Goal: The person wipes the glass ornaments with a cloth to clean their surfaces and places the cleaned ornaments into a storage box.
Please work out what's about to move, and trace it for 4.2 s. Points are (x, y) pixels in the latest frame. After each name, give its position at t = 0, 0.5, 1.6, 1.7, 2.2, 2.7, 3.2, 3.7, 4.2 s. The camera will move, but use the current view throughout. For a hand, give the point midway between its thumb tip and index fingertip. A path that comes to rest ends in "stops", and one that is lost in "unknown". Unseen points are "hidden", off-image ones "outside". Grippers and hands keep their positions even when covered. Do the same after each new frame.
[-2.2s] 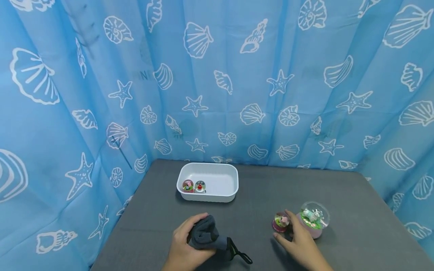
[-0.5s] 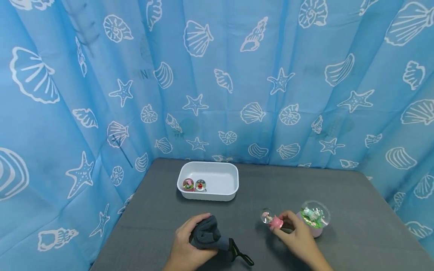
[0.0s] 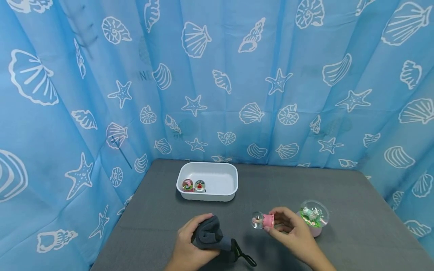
dark gray cloth: (211, 236) (217, 238) (219, 237) (219, 237) (219, 236) (219, 236) (220, 229) (222, 222) (226, 210)
small glass snow globe with bright pink base: (262, 221) (254, 222) (237, 226) (236, 226) (233, 226) (233, 227) (234, 222) (237, 215) (240, 204)
left hand: (221, 229) (228, 231) (233, 230) (233, 229) (233, 228) (234, 229) (234, 223) (236, 217) (240, 204)
right hand: (271, 220) (264, 219) (248, 222) (246, 221) (241, 221) (242, 223) (247, 220) (250, 214) (253, 205)

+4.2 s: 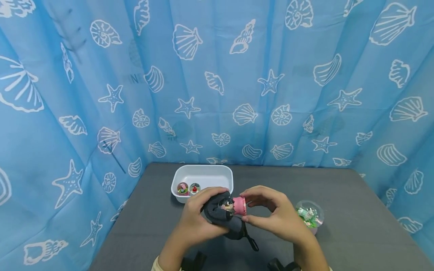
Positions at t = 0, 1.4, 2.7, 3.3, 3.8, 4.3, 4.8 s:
right hand: (247, 208) (252, 203) (248, 201) (250, 199) (249, 199) (251, 199) (249, 202)

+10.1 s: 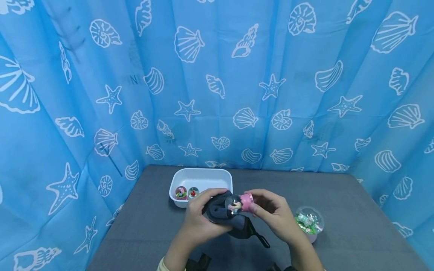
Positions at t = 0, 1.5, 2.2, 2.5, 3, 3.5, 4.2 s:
small glass snow globe with bright pink base: (241, 204) (259, 200) (259, 202) (257, 202) (249, 206) (246, 206) (241, 206)
right hand: (253, 200) (263, 194) (260, 195) (258, 201) (250, 206) stops

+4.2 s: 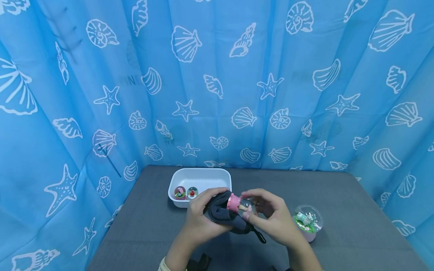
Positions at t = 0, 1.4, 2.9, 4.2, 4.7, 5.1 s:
left hand: (236, 204) (235, 203) (240, 208) stops

